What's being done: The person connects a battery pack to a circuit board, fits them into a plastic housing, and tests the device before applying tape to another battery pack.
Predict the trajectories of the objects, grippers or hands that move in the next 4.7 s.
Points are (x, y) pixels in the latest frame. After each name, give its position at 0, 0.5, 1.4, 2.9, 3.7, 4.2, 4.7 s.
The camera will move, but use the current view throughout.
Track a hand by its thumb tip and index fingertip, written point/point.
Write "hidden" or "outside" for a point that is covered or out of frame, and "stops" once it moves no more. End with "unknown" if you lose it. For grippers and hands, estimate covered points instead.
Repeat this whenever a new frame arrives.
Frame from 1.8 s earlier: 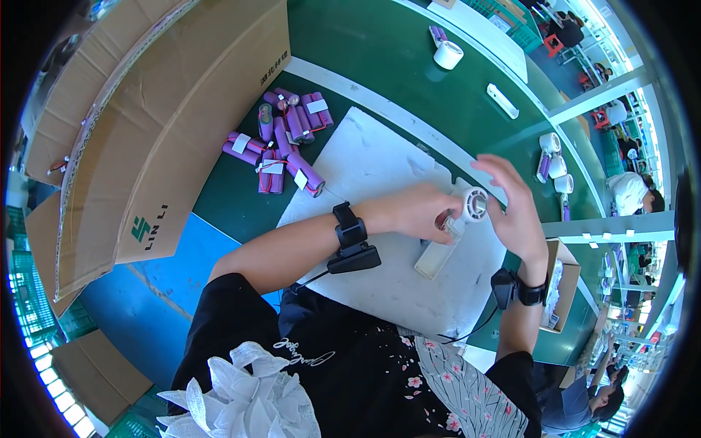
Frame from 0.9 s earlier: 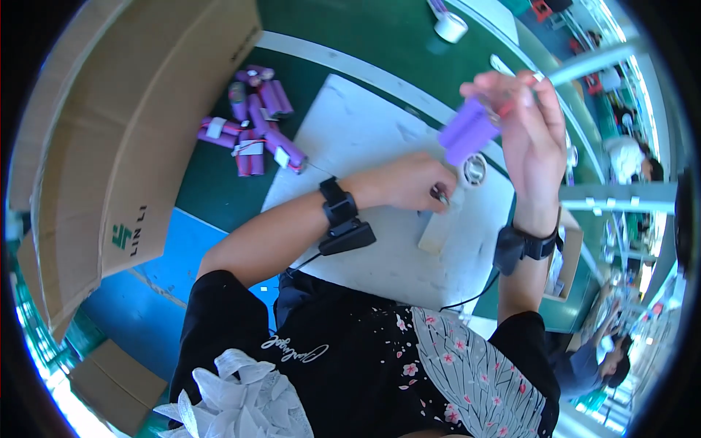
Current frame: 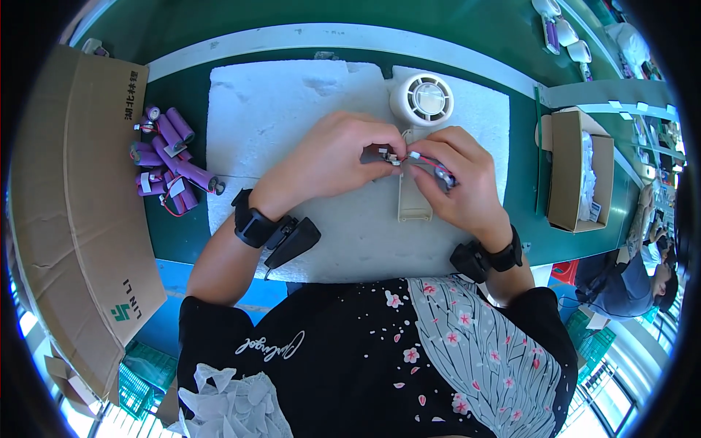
small green circuit board: (389, 157) (390, 157) (391, 159) (388, 146) (393, 145) (399, 146) (410, 149)
purple battery pack: (444, 175) (439, 183) hidden hidden (447, 172) (432, 187) (441, 176)
left hand: (391, 171)/(397, 152) (385, 173)/(396, 155) (388, 178)/(395, 167) (384, 168)/(397, 148) (388, 164)/(403, 140) stops
right hand: (420, 166)/(422, 153) (414, 176)/(416, 168) (415, 179)/(414, 169) (413, 168)/(406, 158) (414, 162)/(414, 157) (414, 164)/(413, 150) (410, 164)/(421, 140)

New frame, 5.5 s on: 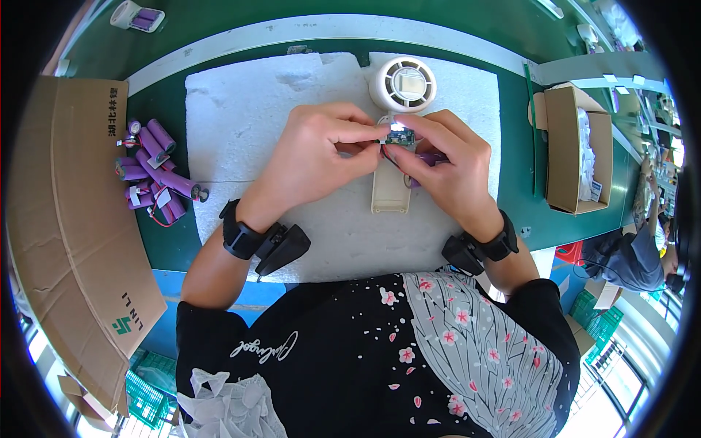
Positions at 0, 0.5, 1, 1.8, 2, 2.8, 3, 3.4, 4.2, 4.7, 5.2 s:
white handheld fan housing: (398, 123) (398, 123) (398, 123) (398, 123) (398, 123) (398, 123) (398, 123) (394, 129) (383, 114) (384, 112) (377, 112)
small green circuit board: (400, 136) (400, 138) (396, 146) (397, 150) (398, 149) (397, 141) (397, 146) (394, 143) (377, 125) (380, 121) (385, 123)
purple battery pack: (427, 163) (425, 163) (430, 167) (433, 170) (433, 169) (435, 164) (432, 171) (432, 164) (417, 147) stops
left hand: (369, 149)/(386, 131) (366, 146)/(383, 132) (369, 155)/(389, 135) (370, 158)/(398, 131) (371, 156)/(397, 130) (374, 146)/(396, 128) (371, 144)/(400, 135) (373, 151)/(403, 132) (361, 137)/(382, 117) (366, 133)/(386, 112) (378, 131)/(393, 114)
right hand: (393, 149)/(400, 119) (393, 148)/(399, 120) (400, 155)/(403, 136) (404, 161)/(408, 147) (406, 159)/(409, 144) (405, 146)/(412, 134) (408, 145)/(418, 137) (418, 170)/(417, 138) (431, 164)/(438, 157) (440, 160)/(442, 155) (444, 160)/(446, 154)

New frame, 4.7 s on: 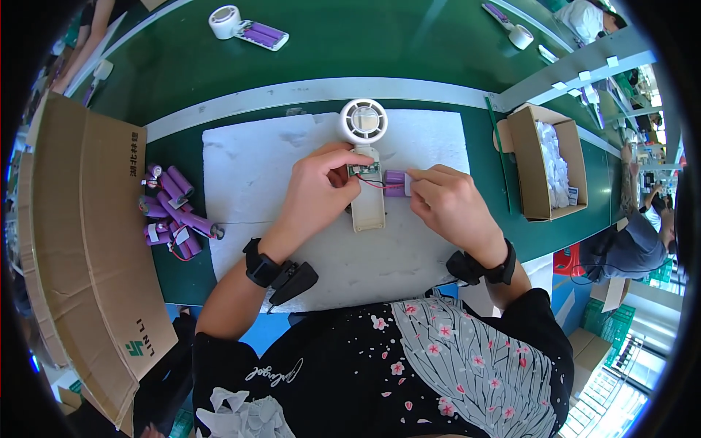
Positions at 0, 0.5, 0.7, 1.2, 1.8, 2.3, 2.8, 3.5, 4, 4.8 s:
white handheld fan housing: (365, 160) (352, 165) (355, 164) (359, 167) (353, 171) (346, 167) (336, 173) (331, 153) (355, 143) (309, 187)
small green circuit board: (364, 169) (369, 170) (375, 167) (377, 161) (373, 161) (373, 163) (375, 168) (371, 176) (371, 171) (372, 167)
purple battery pack: (400, 184) (399, 183) (404, 181) (416, 181) (413, 182) (415, 211) (413, 200) (373, 209) (374, 201) (369, 208)
left hand: (353, 180)/(368, 160) (363, 177)/(374, 161) (365, 174)/(377, 157) (368, 171)/(381, 155) (366, 176)/(379, 156) (373, 179)/(381, 157) (379, 179)/(384, 160) (362, 183)/(376, 164) (359, 185)/(375, 164) (377, 180)/(383, 161)
right hand: (417, 196)/(419, 191) (422, 195)/(422, 190) (423, 190)/(423, 183) (538, 145)/(539, 139) (414, 200)/(402, 166) (437, 234)/(401, 173) (435, 226)/(404, 163) (390, 233)/(376, 185) (396, 233)/(382, 199) (400, 219)/(403, 191)

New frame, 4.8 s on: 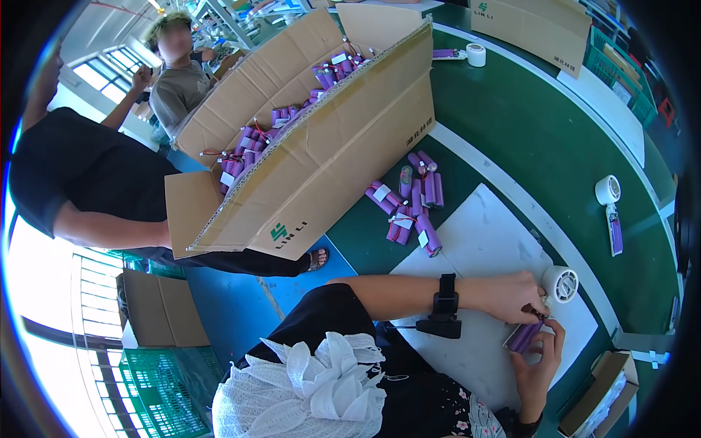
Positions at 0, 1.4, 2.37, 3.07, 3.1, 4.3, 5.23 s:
white handheld fan housing: (545, 304) (546, 301) (648, 306) stops
purple battery pack: (525, 335) (522, 335) (640, 322) stops
purple battery pack: (434, 189) (434, 189) (434, 189) (440, 190) (440, 189) (552, 311) (546, 314)
left hand: (532, 322)/(545, 315) (525, 326)/(547, 310) (545, 292)/(553, 275) (551, 294)/(559, 290) (552, 295)/(560, 290) (555, 298)/(561, 294) (543, 325)/(564, 303)
right hand: (513, 356)/(534, 342) (511, 354)/(539, 322) (537, 256)/(545, 217) (435, 177)/(426, 159) (435, 176)/(427, 160) (597, 298)/(591, 293) (535, 322)/(531, 323)

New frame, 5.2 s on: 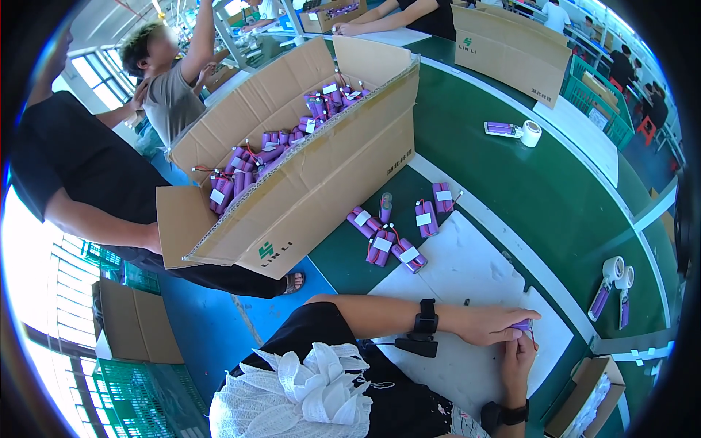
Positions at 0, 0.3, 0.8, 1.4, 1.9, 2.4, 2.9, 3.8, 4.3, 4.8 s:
purple battery pack: (521, 326) (520, 327) (521, 328) (520, 324) (515, 327) (501, 313) (495, 279) (509, 298) (517, 309) (520, 307)
left hand: (518, 336)/(538, 316) (517, 340)/(538, 317) (518, 343)/(537, 315) (520, 341)/(538, 309) (513, 341)/(535, 313) (505, 322)/(523, 304) (503, 282)/(513, 264) (499, 315)/(525, 274) (502, 322)/(530, 297) (503, 318)/(533, 295)
right hand: (511, 335)/(507, 337) (513, 335)/(505, 334) (513, 334)/(506, 331) (514, 332)/(506, 331) (508, 335)/(506, 333) (504, 335)/(502, 333) (613, 365)/(612, 357) (579, 357)/(591, 348) stops

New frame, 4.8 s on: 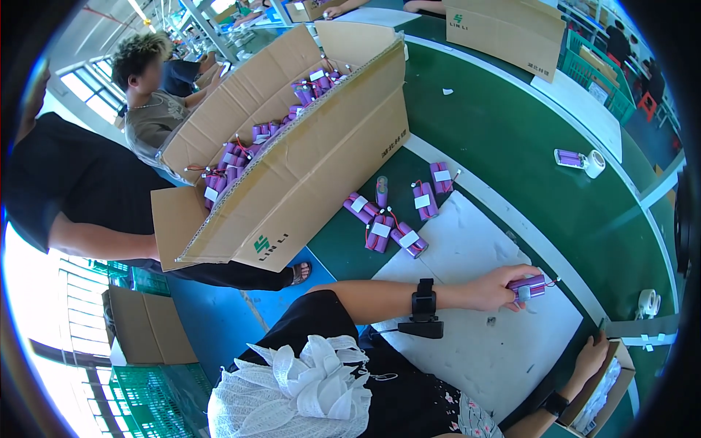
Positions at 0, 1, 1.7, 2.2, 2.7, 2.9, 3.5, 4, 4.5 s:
purple battery pack: (528, 288) (527, 284) (528, 281) (529, 286) (527, 285) (528, 286) (529, 294) (527, 306) (526, 304)
left hand: (510, 301)/(540, 276) (515, 292)/(539, 270) (515, 288)/(539, 270) (514, 288)/(537, 276) (515, 285)/(537, 275) (517, 286)/(538, 276) (516, 290)/(537, 286) (516, 299)/(532, 301) (514, 296)/(530, 299)

